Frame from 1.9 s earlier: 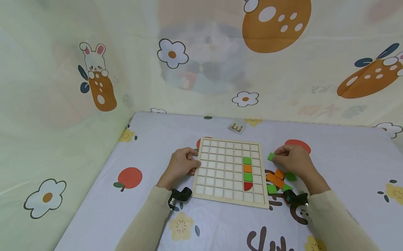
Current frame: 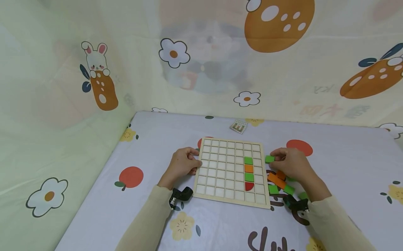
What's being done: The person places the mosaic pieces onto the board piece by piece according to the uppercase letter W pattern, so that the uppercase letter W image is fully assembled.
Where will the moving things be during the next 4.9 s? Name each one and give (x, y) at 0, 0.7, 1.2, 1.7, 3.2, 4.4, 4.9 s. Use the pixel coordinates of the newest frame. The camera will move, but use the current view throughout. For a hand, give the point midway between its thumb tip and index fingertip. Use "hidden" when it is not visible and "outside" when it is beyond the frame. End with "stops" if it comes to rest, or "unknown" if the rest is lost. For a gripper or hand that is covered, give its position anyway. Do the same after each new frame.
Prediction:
green square tile: (269, 159) (255, 171) (246, 180) (242, 182) stops
right hand: (274, 160) (260, 172) (252, 181) (247, 183) stops

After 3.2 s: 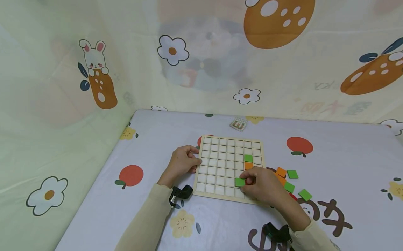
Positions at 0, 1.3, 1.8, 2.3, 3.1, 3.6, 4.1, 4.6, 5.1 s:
right hand: (246, 183) (246, 182) (246, 182) (248, 179) (290, 172) (292, 175) (293, 176) (294, 173) (295, 176)

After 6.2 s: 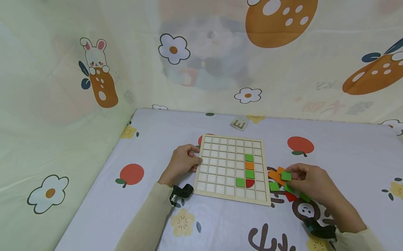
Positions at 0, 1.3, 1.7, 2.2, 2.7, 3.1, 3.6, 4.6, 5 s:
green square tile: (286, 176) (238, 170) (232, 170) stops
right hand: (289, 176) (243, 170) (239, 171) (238, 172) (237, 172) (237, 173) (237, 172) (245, 168) (266, 168)

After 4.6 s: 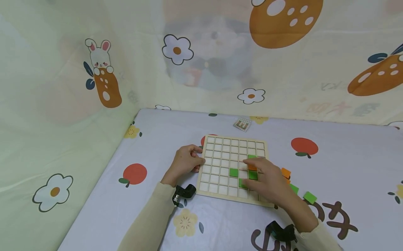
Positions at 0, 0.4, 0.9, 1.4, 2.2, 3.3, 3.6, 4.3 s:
orange square tile: (286, 172) (286, 172) (286, 172) (285, 172) (284, 169) (257, 163) (248, 163) (238, 162)
right hand: (248, 169) (269, 170) (290, 169) (287, 173) (286, 168) (260, 164) (252, 164) (243, 162)

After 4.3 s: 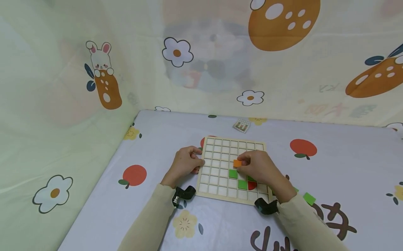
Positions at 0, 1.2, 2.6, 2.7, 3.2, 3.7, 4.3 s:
right hand: (243, 164) (240, 164) (240, 163) (241, 162) (258, 162) (276, 172) (285, 180)

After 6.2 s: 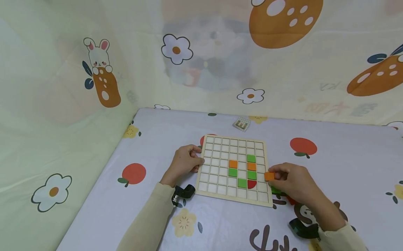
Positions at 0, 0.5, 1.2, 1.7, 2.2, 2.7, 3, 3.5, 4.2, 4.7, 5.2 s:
orange square tile: (269, 176) (246, 178) (234, 179) stops
right hand: (272, 176) (250, 178) (239, 178) (237, 180) (237, 180) (238, 179) (238, 179) (239, 179) (251, 174) (277, 180) (281, 188)

